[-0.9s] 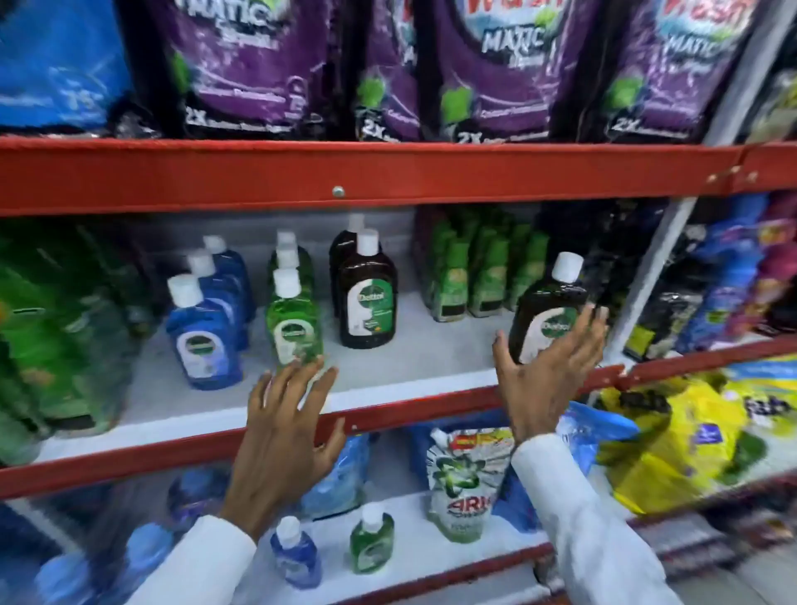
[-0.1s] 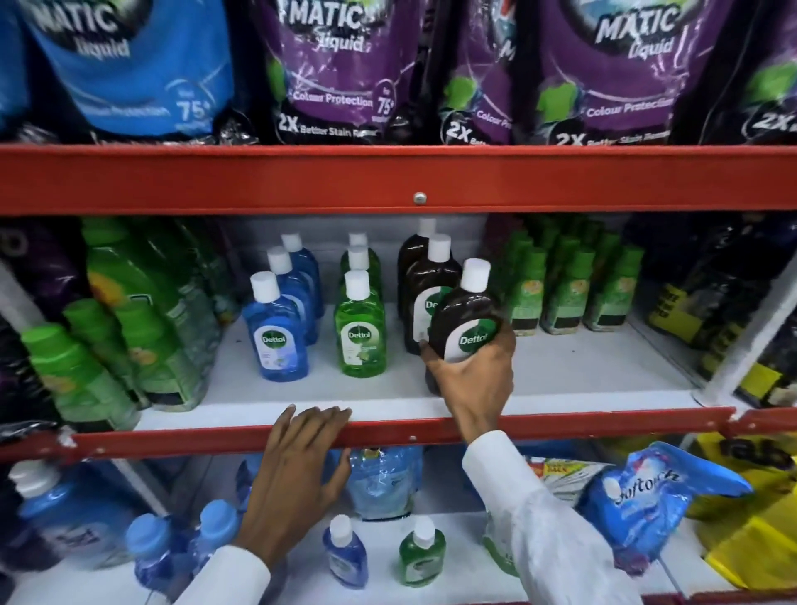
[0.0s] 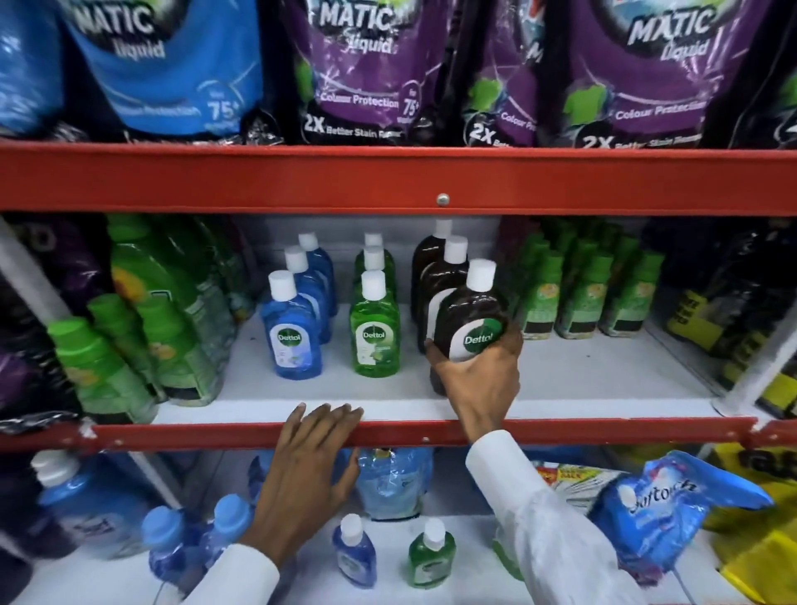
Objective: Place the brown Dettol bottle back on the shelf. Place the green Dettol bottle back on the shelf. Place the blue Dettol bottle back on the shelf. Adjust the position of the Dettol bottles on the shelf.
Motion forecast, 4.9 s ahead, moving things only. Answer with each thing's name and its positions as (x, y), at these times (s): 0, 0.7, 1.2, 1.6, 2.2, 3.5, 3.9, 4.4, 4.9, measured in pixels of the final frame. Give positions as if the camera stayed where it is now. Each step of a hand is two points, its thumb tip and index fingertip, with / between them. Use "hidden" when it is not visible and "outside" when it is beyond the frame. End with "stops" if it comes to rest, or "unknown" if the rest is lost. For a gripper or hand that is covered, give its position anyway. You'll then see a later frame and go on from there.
green Dettol bottle: (431, 555) (431, 555) (416, 532) (373, 363) (379, 358) (367, 351) stops
blue Dettol bottle: (355, 554) (355, 554) (355, 554) (355, 554) (355, 554) (277, 386) (277, 364) (288, 363) (280, 362)
left hand: (354, 458)/(356, 416) (330, 461)/(335, 412) (307, 470)/(313, 414) (303, 473)/(310, 413) (304, 469)/(311, 410) (237, 474)/(244, 415) (235, 466)/(240, 414) (275, 401)/(270, 383) (240, 396)/(236, 384)
right hand: (426, 342)/(501, 319) (441, 518)/(437, 480) (417, 545)/(419, 497) (372, 358)/(385, 304) (374, 360)/(393, 306) (268, 388)/(282, 342) (270, 363)/(279, 324) (301, 396)/(309, 374) (334, 399)/(334, 389)

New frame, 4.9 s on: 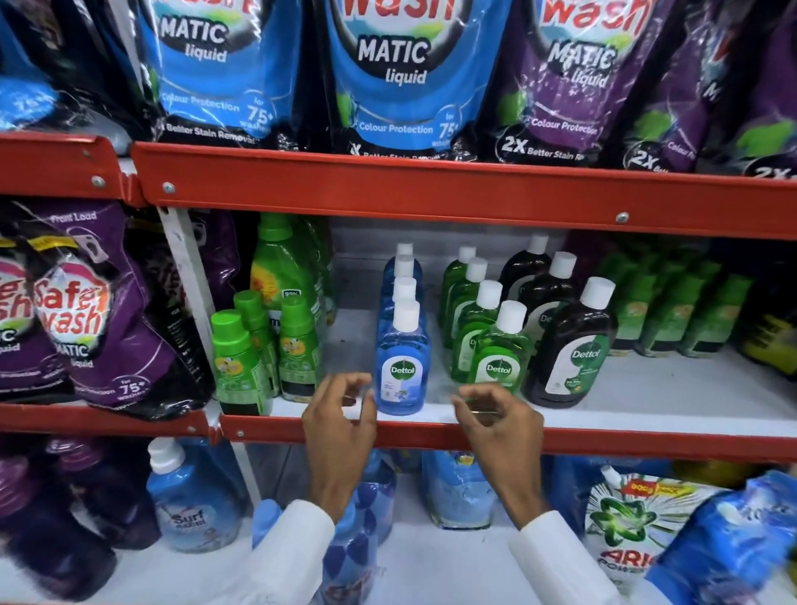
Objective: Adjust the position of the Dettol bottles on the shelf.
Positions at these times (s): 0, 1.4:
left hand: (370, 393)/(369, 382) (473, 396)/(463, 383)
right hand: (459, 401)/(461, 392) (516, 395)/(517, 379)

